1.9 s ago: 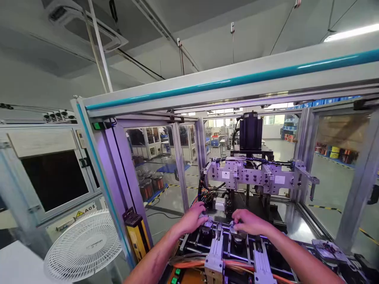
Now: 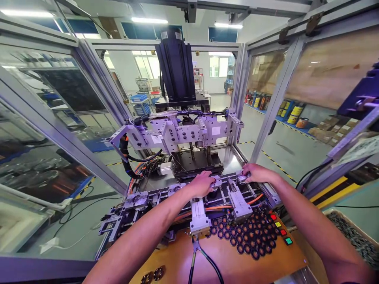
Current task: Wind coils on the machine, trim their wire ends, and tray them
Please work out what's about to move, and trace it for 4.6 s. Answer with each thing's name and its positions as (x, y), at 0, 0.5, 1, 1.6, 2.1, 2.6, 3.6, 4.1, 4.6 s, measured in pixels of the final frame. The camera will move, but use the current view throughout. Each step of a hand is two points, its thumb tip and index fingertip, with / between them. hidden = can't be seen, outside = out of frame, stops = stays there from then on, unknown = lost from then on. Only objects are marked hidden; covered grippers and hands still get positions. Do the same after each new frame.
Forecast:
copper-wound stator coil: (213, 181) (168, 238) outside outside outside stops
copper-wound stator coil: (243, 177) (238, 214) outside (152, 282) stops
black unwound stator core: hidden hidden hidden hidden (226, 264) outside (132, 199) hidden hidden
left hand: (212, 190)/(214, 185) (160, 252)/(171, 243) outside (160, 274)/(159, 263) outside outside outside/(128, 281) outside/(129, 277) outside/(129, 279)
right hand: (240, 175)/(242, 173) (241, 221)/(240, 222) outside (242, 272)/(236, 266) (230, 268)/(225, 268) outside (129, 205)/(132, 204) (133, 204)/(134, 201) (135, 206)/(137, 203)

